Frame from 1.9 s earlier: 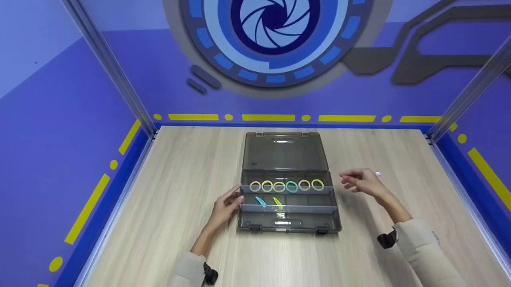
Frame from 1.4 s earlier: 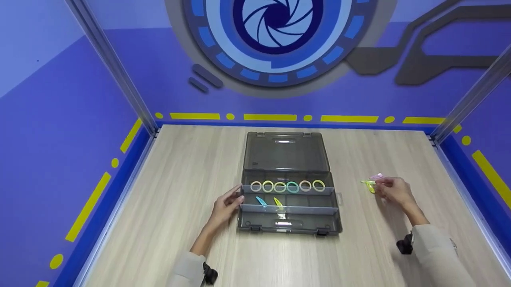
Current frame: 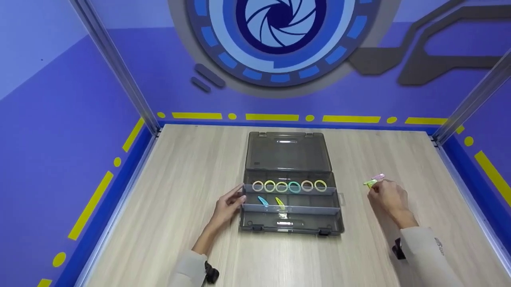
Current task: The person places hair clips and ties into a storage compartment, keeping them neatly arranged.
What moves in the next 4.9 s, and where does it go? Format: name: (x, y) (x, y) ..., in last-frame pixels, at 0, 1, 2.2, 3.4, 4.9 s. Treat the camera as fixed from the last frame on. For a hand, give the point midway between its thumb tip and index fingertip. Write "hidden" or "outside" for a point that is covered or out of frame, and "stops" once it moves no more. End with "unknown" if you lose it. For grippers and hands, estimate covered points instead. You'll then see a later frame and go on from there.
yellow hair clip: (370, 186) (369, 181) (327, 183) (293, 201) (294, 204)
right hand: (376, 195) (372, 186) (331, 187) (299, 204) (328, 187)

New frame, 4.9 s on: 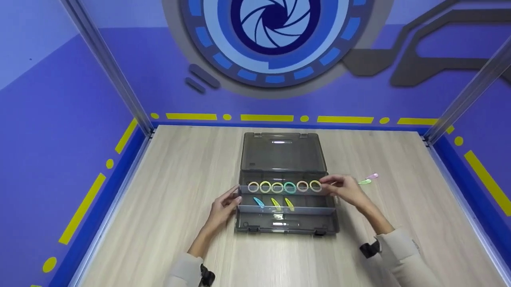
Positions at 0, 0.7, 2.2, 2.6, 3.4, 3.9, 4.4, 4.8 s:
light green hair clip: (365, 182) hidden (364, 183) (350, 174) (309, 192) (301, 201) stops
right hand: (323, 187) (362, 179) (365, 185) (352, 180) (314, 197) (306, 205) stops

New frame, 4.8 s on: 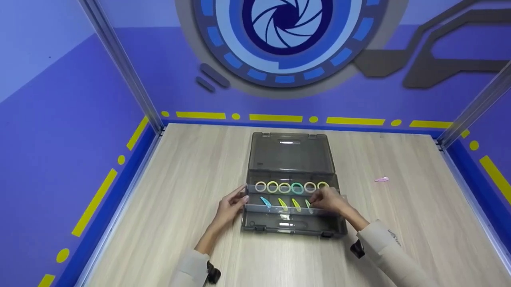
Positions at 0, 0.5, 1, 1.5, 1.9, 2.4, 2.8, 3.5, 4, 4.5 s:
pink hair clip: (382, 179) (382, 179) (382, 179) (382, 179) (380, 180) (378, 187) (378, 189) (360, 183) (336, 188) (321, 199)
right hand: (314, 208) (322, 196) (358, 187) (386, 189) (385, 184) (382, 190) (381, 193) (363, 186) (340, 192) (324, 201)

